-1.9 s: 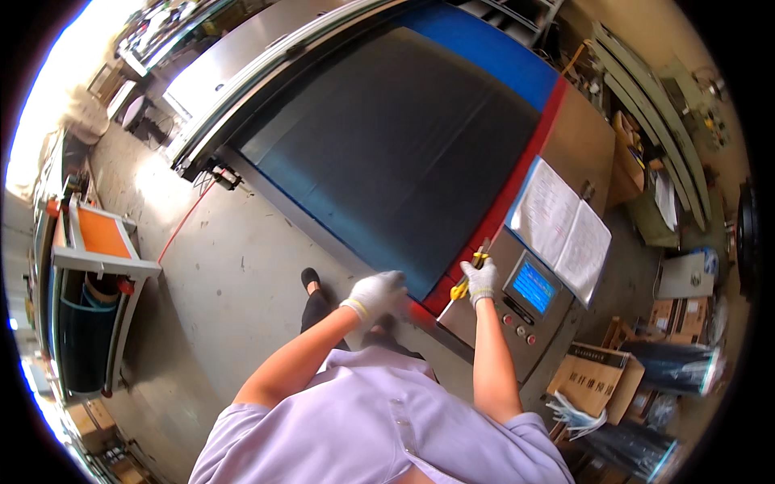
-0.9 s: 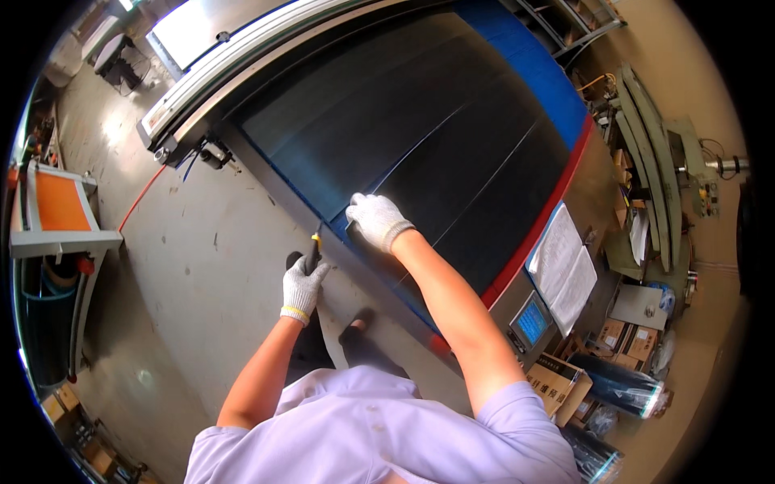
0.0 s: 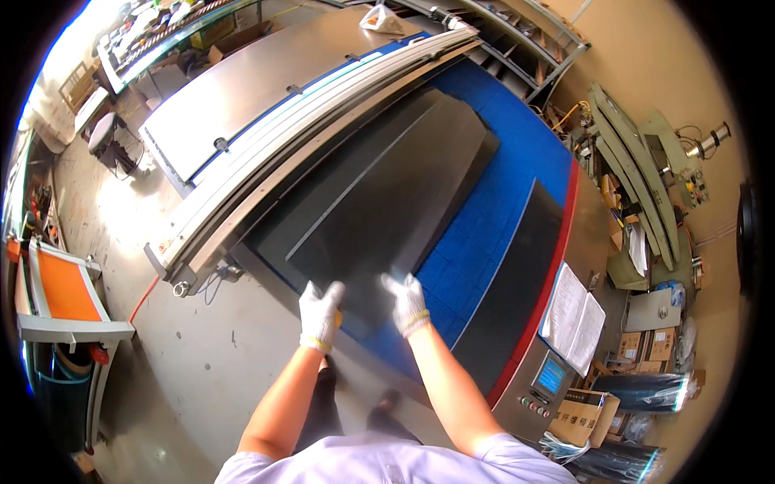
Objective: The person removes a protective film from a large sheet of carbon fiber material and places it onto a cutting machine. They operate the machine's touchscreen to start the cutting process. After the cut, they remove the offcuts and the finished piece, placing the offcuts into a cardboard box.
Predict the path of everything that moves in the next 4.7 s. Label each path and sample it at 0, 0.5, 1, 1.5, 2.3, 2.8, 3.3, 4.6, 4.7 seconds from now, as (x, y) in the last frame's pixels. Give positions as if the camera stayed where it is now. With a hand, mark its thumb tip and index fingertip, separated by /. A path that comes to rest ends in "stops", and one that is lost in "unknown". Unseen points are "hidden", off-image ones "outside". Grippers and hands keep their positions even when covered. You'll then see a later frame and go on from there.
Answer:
yellow utility knife: (335, 318) (261, 278) (259, 285) hidden hidden (281, 253) hidden (357, 306) (381, 323)
black carbon fiber strip: (394, 206) (428, 215) stops
black carbon fiber strip: (317, 194) (334, 188) (332, 183) (348, 206) (376, 186) (386, 184) (315, 117) (267, 78) (267, 78)
left hand: (335, 289)/(336, 287) (260, 282)/(267, 283) (250, 273)/(265, 275) (272, 279)/(288, 280) (279, 267)/(265, 257) (302, 273)/(296, 247) (172, 263)/(172, 219) (342, 308)/(351, 296) (369, 326)/(376, 316)
right hand: (385, 278)/(388, 274) (326, 239)/(332, 234) (330, 235)/(335, 242) (343, 279)/(343, 284) (336, 269)/(334, 270) (354, 253)/(348, 247) (248, 221)/(270, 201) (418, 386)/(426, 388) (423, 387)/(433, 389)

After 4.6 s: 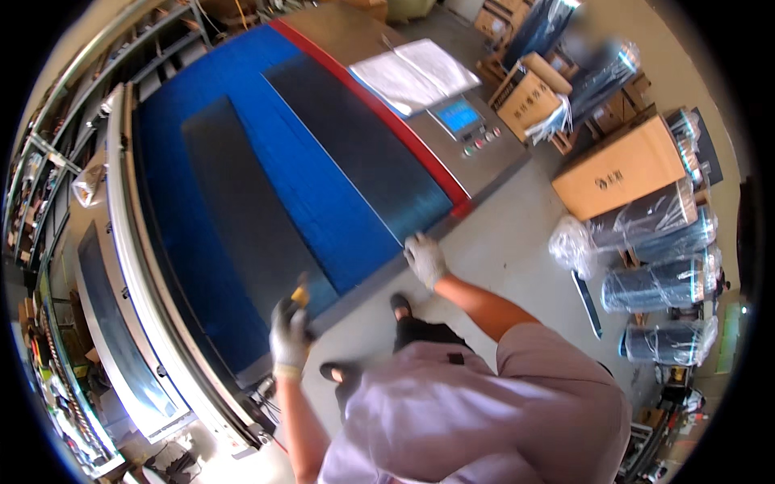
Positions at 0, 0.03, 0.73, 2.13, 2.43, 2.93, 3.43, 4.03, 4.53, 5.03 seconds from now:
yellow utility knife: (298, 299) (323, 279) (379, 236) (326, 271) (320, 276) (399, 189) (456, 149) stops
black carbon fiber strip: (351, 143) (351, 143) (353, 150) (251, 209) (249, 209) (263, 210) (326, 204) (365, 243) (430, 418) hidden
left hand: (295, 314)/(290, 301) (319, 294)/(315, 283) (361, 224)/(367, 237) (267, 315)/(262, 319) (274, 310)/(267, 316) (288, 301)/(288, 294) (374, 297)/(369, 296) (426, 337)/(419, 339) outside outside
right hand: (405, 255)/(410, 248) (409, 250)/(414, 241) (406, 260)/(401, 240) (322, 260)/(335, 270) (317, 266)/(332, 273) (392, 183)/(397, 186) (459, 149)/(463, 141) (461, 157)/(459, 144) (444, 458)/(439, 457) unknown

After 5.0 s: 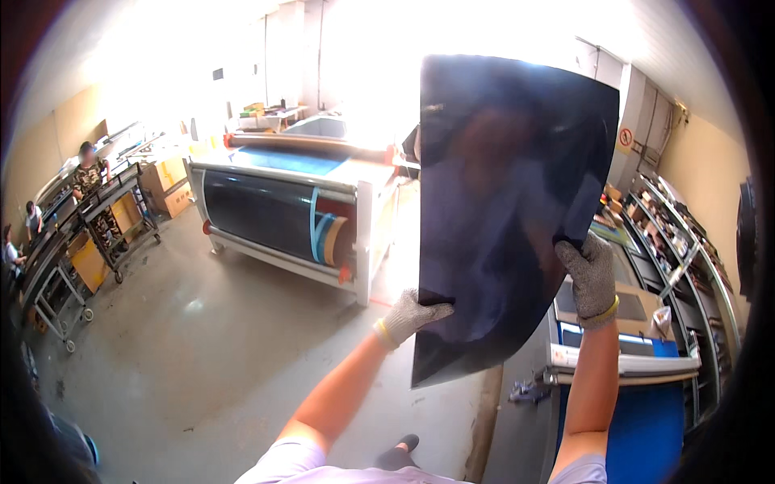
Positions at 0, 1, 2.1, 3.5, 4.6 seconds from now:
black carbon fiber strip: (503, 218) (509, 147) (599, 294) (593, 297) (594, 291)
left hand: (451, 303)/(451, 298) (492, 157)/(495, 152) (548, 289)/(546, 291) (574, 288)/(574, 292) (546, 328)/(540, 329)
right hand: (561, 243)/(557, 244) (501, 292)/(511, 284) (560, 313)/(556, 318) (568, 317)/(570, 322) (568, 347)/(566, 355)

